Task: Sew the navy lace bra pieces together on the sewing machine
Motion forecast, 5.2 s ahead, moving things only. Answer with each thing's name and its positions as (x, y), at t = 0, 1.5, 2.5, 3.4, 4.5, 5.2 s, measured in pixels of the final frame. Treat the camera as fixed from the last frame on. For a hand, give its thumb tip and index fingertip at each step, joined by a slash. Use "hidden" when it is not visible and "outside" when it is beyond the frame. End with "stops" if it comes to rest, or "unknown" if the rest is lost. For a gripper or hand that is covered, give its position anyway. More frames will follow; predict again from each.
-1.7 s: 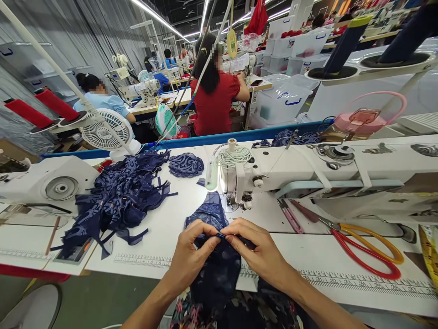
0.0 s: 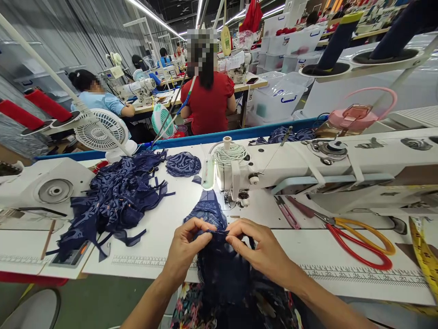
navy lace bra piece: (218, 243) (187, 206) (195, 197) (194, 194) (195, 199) (195, 198)
left hand: (211, 233)/(208, 235) (204, 224)/(217, 226) (215, 212)/(226, 212) (215, 211)/(224, 213) (221, 215)/(228, 210) (222, 214)/(228, 213)
right hand: (230, 235)/(233, 243) (239, 215)/(225, 213) (247, 209)/(241, 213) (240, 210)/(230, 205) (236, 210)/(231, 209) (236, 204)/(232, 211)

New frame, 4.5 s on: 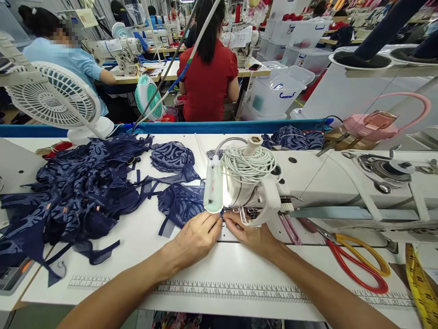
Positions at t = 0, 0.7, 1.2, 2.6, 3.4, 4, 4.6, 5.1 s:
right hand: (233, 220)/(226, 218) (234, 215)/(229, 221) (236, 216)/(232, 225) (231, 221)/(226, 219) (232, 223)/(229, 222) (236, 219)/(228, 216) stops

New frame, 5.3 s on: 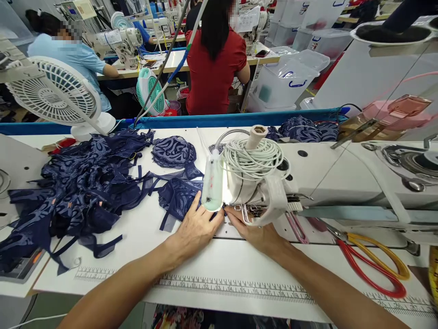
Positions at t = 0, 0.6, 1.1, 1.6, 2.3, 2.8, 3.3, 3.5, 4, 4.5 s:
right hand: (236, 215)/(228, 211) (235, 214)/(227, 214) (235, 217)/(232, 220) stops

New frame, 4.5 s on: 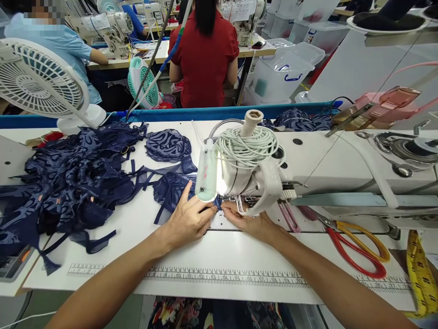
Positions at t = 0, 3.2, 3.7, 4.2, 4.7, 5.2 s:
navy lace bra piece: (174, 190) (174, 191) (173, 189) (173, 189) (173, 189) (165, 206)
left hand: (208, 214)/(216, 212) (204, 210)/(219, 211) (207, 210)/(217, 207) (206, 207)/(214, 202) (211, 205)/(213, 202) (189, 214)/(188, 222)
right hand: (229, 206)/(228, 210) (259, 211)/(251, 209) (256, 210)/(247, 204) (254, 207)/(248, 211) (252, 206)/(243, 207) (244, 209)/(242, 215)

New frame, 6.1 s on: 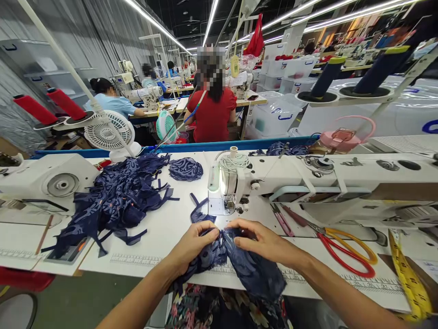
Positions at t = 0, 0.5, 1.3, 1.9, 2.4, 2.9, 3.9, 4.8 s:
navy lace bra piece: (224, 247) (225, 246) (213, 247) (202, 245) (196, 249) (149, 260) (201, 229) (204, 222)
left hand: (224, 230)/(220, 239) (222, 231)/(220, 240) (198, 224)/(205, 223) (191, 232)/(194, 237) (187, 227)/(190, 236) (149, 233)/(155, 229) (220, 228)/(225, 221) (220, 218)/(227, 216)
right hand: (234, 238)/(229, 234) (229, 239)/(230, 241) (226, 268)/(216, 264) (207, 235)/(207, 236) (206, 235)/(206, 237) (148, 275)/(164, 265) (232, 208)/(223, 213) (248, 215)/(247, 223)

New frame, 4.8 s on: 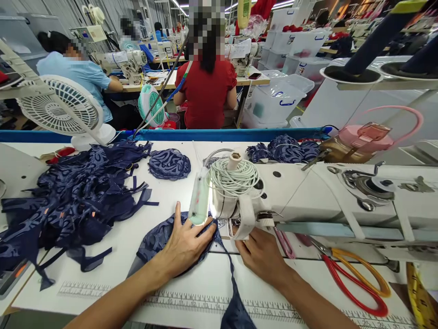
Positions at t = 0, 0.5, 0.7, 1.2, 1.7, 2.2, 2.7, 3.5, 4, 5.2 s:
navy lace bra piece: (186, 240) (187, 239) (185, 239) (194, 245) (198, 242) (199, 235) (202, 237) stops
left hand: (207, 236)/(215, 231) (213, 253)/(215, 240) (193, 251)/(204, 245) (205, 247)/(209, 241) (204, 240)/(218, 239) (199, 235)/(215, 228) (208, 228)/(212, 231) (209, 242)/(218, 239) (209, 245)/(220, 242) (202, 238)/(216, 233)
right hand: (242, 234)/(240, 242) (227, 266)/(235, 265) (259, 290)/(244, 285) (243, 253)/(223, 252) (241, 249)/(225, 256) (242, 247)/(221, 241) (240, 248)/(217, 237) (237, 261)/(217, 256) (237, 262)/(218, 258) (237, 260)/(217, 248)

